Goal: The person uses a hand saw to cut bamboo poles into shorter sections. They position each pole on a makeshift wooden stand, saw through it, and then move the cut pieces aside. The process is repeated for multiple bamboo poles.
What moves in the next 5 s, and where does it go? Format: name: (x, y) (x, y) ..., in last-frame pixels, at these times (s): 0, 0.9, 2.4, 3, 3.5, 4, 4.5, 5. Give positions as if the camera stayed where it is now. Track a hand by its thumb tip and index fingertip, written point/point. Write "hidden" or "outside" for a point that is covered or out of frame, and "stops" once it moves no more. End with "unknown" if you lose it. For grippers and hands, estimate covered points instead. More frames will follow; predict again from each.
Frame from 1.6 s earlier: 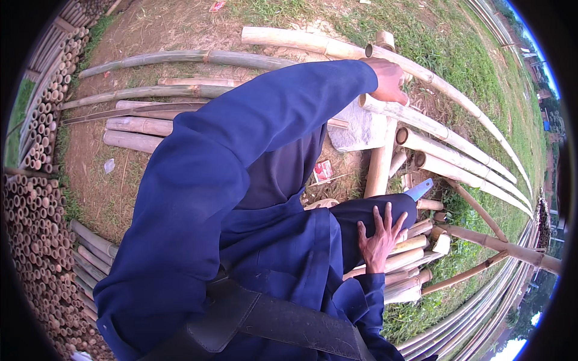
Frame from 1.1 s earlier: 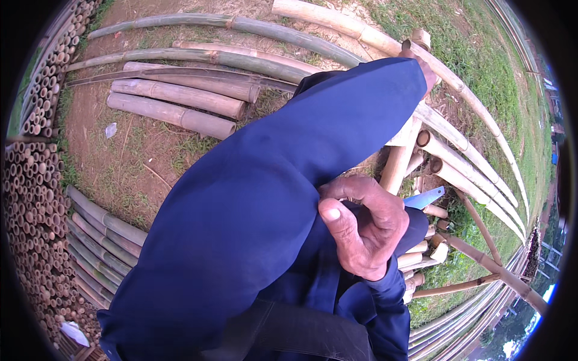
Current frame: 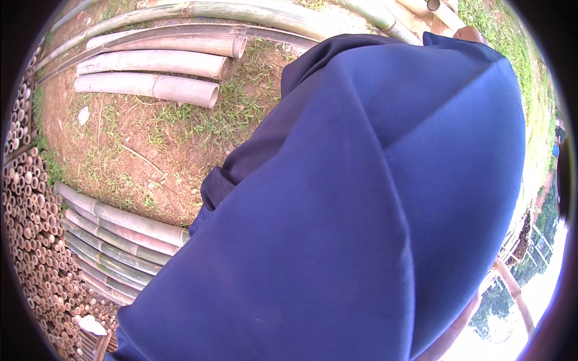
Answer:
long pale green bamboo pole: (485, 128) (485, 128) (505, 123) (418, 55) (431, 46) (420, 32) (422, 29) outside
left hand: (485, 81)/(484, 72) (415, 8)/(408, 1) (365, 12)/outside (175, 27)/outside (334, 6)/outside (367, 30)/(372, 8) (352, 18)/outside outside
right hand: (396, 355)/(417, 332) (406, 208)/(425, 202) (405, 202)/(418, 198) stops

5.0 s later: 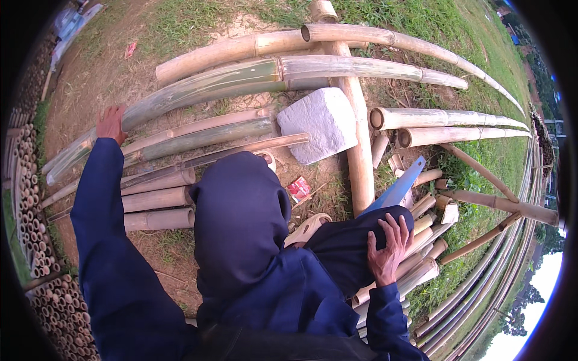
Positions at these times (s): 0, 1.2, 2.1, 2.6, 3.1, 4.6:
long pale green bamboo pole: (221, 82) (174, 111) (138, 131) stops
thin tan split bamboo strip: (181, 166) (181, 166) (153, 174) (147, 179) (151, 138) (168, 105)
left hand: (122, 134)/(123, 105) (218, 107)/(222, 86) (178, 163)/(177, 169) (137, 171)/(146, 175) (196, 118)/(201, 116) (219, 89)/(228, 95)
right hand: (372, 234)/(380, 221) (377, 230)/(387, 218) (291, 143)/(287, 132) (305, 152)/(299, 141) (375, 112)/(376, 90) (387, 87)/(384, 71)

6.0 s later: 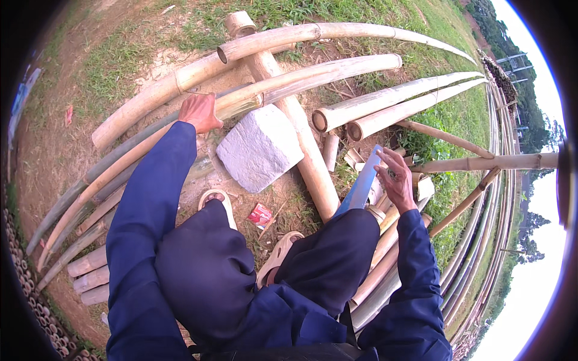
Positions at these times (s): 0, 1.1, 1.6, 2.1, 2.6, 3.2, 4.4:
long pale green bamboo pole: (228, 110) (228, 110) (228, 110) (228, 110) (144, 178) (95, 225) (95, 225)
thin tan split bamboo strip: (155, 139) (143, 146) (115, 171) (117, 169) (87, 197) (96, 201) (85, 218)
left hand: (219, 124)/(211, 102) (226, 123)/(217, 109) (230, 123)/(224, 113) (229, 127)/(224, 114) (153, 178)/(151, 152) (144, 189)/(140, 161) (149, 188)/(134, 175)
right hand: (376, 171)/(379, 154) (343, 130)/(339, 107) (307, 94)/(296, 67) (306, 96)/(303, 66) (228, 138)/(227, 95) (206, 138)/(198, 116) (221, 151)/(208, 134)

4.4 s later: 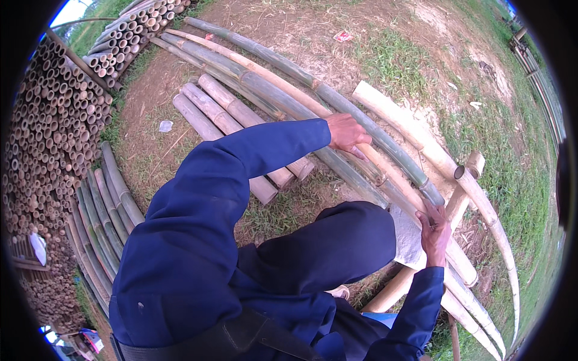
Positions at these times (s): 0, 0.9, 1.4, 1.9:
thin tan split bamboo strip: (301, 97) (304, 97) (334, 128) (328, 128)
left hand: (361, 162)/(359, 141) (368, 166)/(365, 144) (368, 186)/(391, 152) (351, 169)/(368, 145)
right hand: (417, 215)/(424, 200) (420, 216)/(426, 200) (406, 208)/(412, 197) (410, 220)/(423, 205)

